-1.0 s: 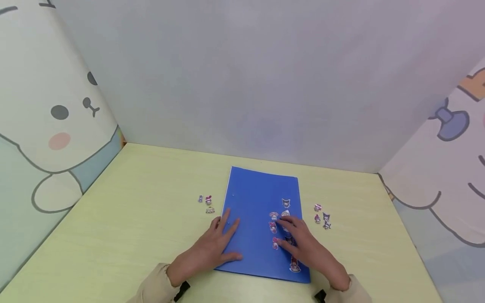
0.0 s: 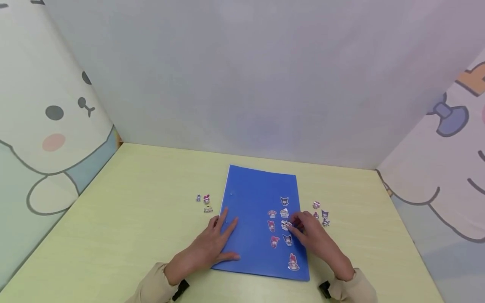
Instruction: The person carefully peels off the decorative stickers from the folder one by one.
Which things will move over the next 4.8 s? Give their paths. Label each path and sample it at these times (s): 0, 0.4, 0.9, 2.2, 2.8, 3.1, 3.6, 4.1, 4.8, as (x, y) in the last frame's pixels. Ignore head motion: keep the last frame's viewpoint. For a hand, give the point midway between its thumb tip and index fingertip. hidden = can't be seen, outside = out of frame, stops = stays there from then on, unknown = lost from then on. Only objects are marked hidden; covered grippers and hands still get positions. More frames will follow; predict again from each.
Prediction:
white and purple cartoon sticker: (286, 226) (286, 225) (286, 226) (312, 226) (314, 227) (313, 227) hidden hidden hidden
right hand: (291, 228) (291, 226) (290, 228) (316, 230) (320, 230) (315, 228) (305, 230) (298, 235) (292, 243)

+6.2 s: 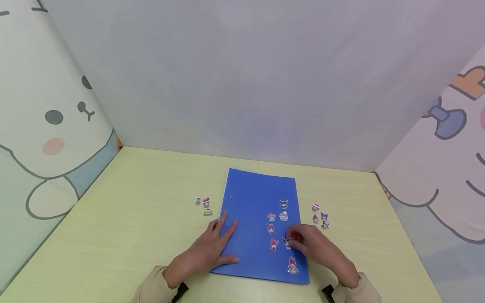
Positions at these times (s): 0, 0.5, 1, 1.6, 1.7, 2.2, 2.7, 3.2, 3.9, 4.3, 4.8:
dark purple Kuromi sticker: (287, 243) (288, 244) (289, 243) (300, 238) (302, 237) (315, 233) (322, 234) (328, 237) (329, 238) (329, 238) hidden
right hand: (289, 245) (290, 246) (294, 245) (304, 239) (307, 238) (321, 236) (328, 236) (334, 239) (336, 240) (335, 238) (329, 238)

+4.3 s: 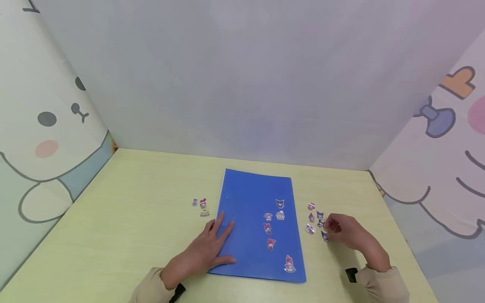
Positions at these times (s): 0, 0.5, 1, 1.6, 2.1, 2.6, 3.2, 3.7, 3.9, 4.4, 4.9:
right hand: (331, 236) (325, 236) (311, 241) (298, 246) (290, 254) (289, 266) stops

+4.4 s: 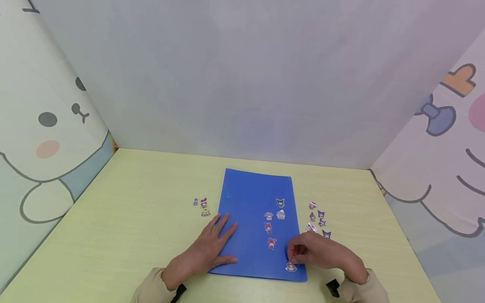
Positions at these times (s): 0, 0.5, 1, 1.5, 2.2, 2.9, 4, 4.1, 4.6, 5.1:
large pink and white My Melody sticker: (291, 265) (291, 264) (291, 265) (292, 266) (293, 266) (296, 269) (311, 241) (312, 239) (320, 233) (327, 231)
right hand: (292, 265) (293, 265) (295, 265) (295, 266) (297, 267) (299, 269) (314, 241) (316, 240) (324, 233) (333, 231)

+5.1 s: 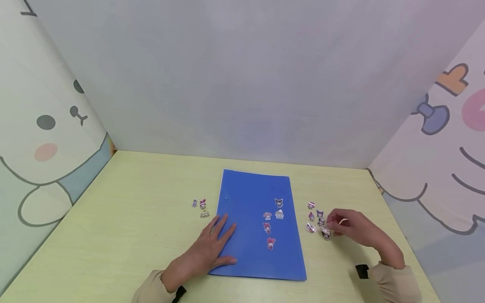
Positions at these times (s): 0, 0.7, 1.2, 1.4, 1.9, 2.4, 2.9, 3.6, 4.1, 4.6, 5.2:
large pink and white My Melody sticker: (326, 231) (335, 226) (333, 228) (332, 227) (332, 227) hidden hidden hidden (334, 227) stops
right hand: (331, 230) (343, 226) (340, 228) (337, 229) (337, 230) (329, 224) (316, 223) (300, 228) (290, 232) (282, 238) (274, 246)

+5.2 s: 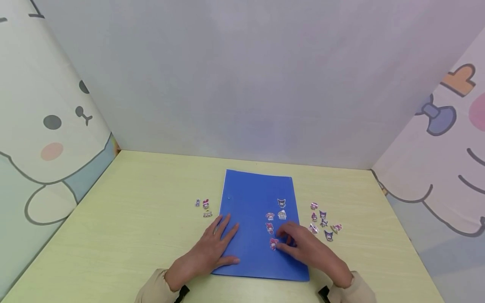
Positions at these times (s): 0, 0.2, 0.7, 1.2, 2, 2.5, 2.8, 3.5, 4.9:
small pink My Melody sticker: (274, 244) (274, 244) (273, 244) (273, 244) (278, 243) (281, 239) (285, 236) (297, 228) (325, 213)
right hand: (276, 246) (275, 247) (274, 247) (274, 245) (280, 248) (283, 243) (287, 238) (299, 228) (329, 215)

